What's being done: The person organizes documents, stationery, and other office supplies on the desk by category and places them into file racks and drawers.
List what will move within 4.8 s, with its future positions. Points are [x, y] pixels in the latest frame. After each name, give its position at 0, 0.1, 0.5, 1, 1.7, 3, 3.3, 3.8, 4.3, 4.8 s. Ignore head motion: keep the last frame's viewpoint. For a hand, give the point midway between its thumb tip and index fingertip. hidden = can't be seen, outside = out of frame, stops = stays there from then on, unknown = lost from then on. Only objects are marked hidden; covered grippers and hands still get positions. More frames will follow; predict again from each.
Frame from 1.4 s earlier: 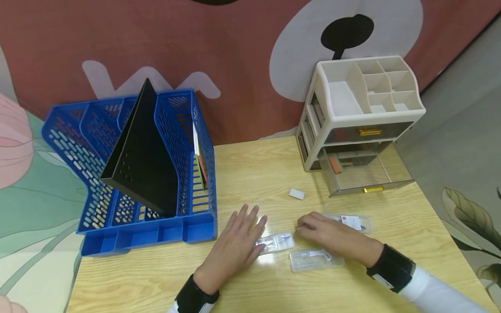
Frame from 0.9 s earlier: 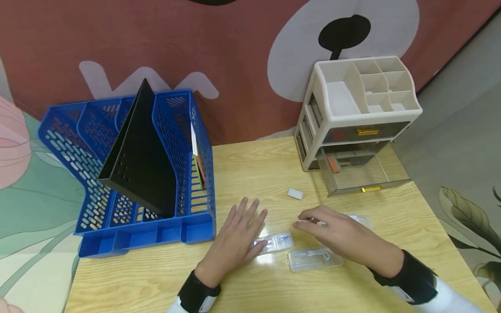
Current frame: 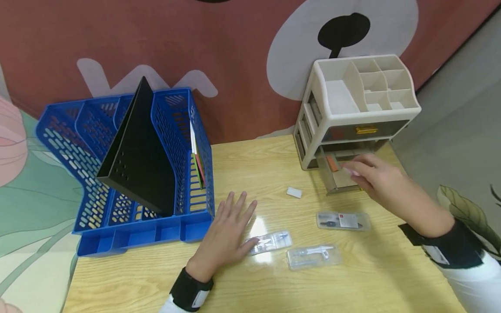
pink eraser: [352, 172] [353, 169] [352, 161] [349, 159] [349, 163] stops
right hand: [347, 171] [347, 168] [351, 164] [348, 162] [355, 162] [369, 193] [353, 207] [313, 216] [296, 204] [294, 201]

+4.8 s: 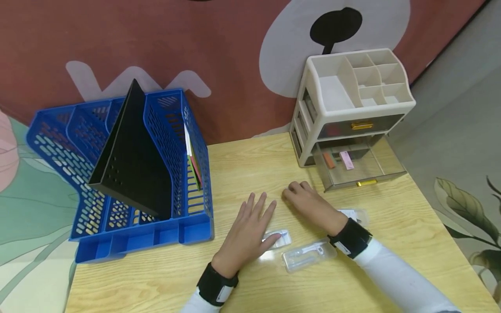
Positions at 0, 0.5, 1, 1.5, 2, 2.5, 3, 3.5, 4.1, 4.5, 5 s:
white eraser: [295, 194] [299, 199] [304, 206] [348, 172] [359, 156] stops
left hand: [280, 219] [280, 214] [276, 204] [269, 195] unknown
right hand: [292, 199] [295, 204] [303, 208] [343, 173] [360, 159] [358, 155] [358, 155] [367, 159] [380, 173] [387, 184] [379, 185]

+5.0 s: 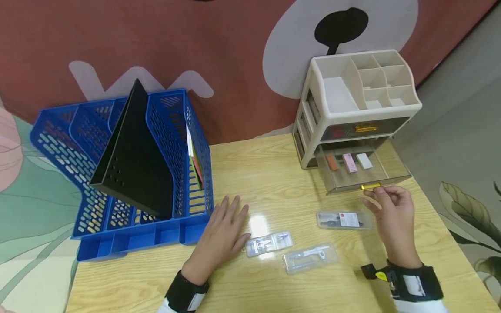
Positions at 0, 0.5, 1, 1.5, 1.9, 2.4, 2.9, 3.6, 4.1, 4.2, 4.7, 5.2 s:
translucent drawer with gold handle: [362, 170] [361, 167] [358, 158] [353, 151] [350, 147] stops
translucent drawer with gold handle: hidden hidden hidden [334, 160] [334, 160] [334, 160] [334, 160] [339, 159] [341, 163] [342, 165] [346, 171] [349, 176]
left hand: [250, 221] [249, 223] [251, 226] [250, 226] [249, 226] [250, 224] [254, 216] [263, 200] [261, 195] [259, 195] unknown
right hand: [383, 188] [376, 183] [372, 168] [364, 154] [359, 144] [360, 145] [355, 155] [344, 157] [348, 164] [349, 168] [357, 181] [362, 191]

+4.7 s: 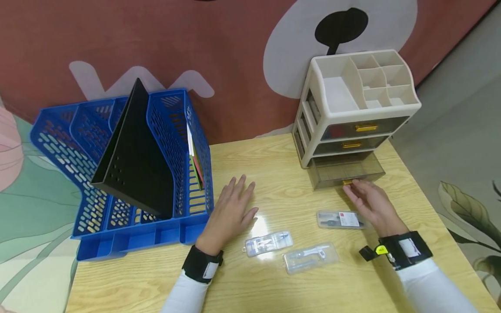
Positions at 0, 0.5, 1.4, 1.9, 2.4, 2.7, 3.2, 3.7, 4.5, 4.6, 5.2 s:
clear compass case with red and white label: [343, 220] [343, 220] [343, 220] [342, 219] [340, 219] [333, 220] [338, 195] [341, 172] [327, 169] [326, 169] [320, 173]
right hand: [357, 181] [362, 190] [361, 205] [340, 219] [336, 223] [332, 224] [343, 203] [344, 178] [331, 168] [330, 169] [326, 171]

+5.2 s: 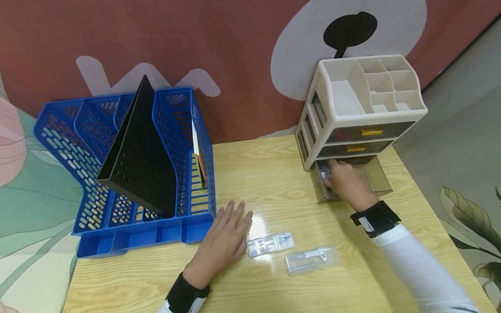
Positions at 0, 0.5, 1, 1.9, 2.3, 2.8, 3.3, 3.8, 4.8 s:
clear compass case with hang tab: [270, 244] [270, 244] [270, 244] [266, 246] [266, 248] [279, 219] [293, 202] [327, 182] [349, 169]
left hand: [250, 224] [250, 221] [251, 214] [254, 206] [255, 206] unknown
right hand: [329, 173] [334, 177] [320, 189] [271, 246] [271, 244] [285, 223] [300, 208] [336, 191] [355, 174]

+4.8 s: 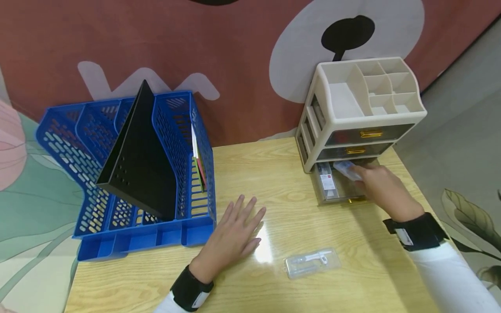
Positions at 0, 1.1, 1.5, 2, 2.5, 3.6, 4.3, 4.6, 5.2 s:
clear compass case with hang tab: [349, 171] [341, 177] stops
frosted plastic compass case: [312, 263] [312, 263] [312, 263] [312, 263] [312, 263] [310, 261] [305, 226] [311, 212] [334, 184]
left hand: [265, 224] [263, 225] [262, 225] [265, 224] [269, 222] [263, 216] [260, 215] [259, 215] [254, 218]
right hand: [355, 176] [342, 176] [348, 178] [344, 185] [326, 209] [310, 258] [308, 229] [314, 216] [340, 188]

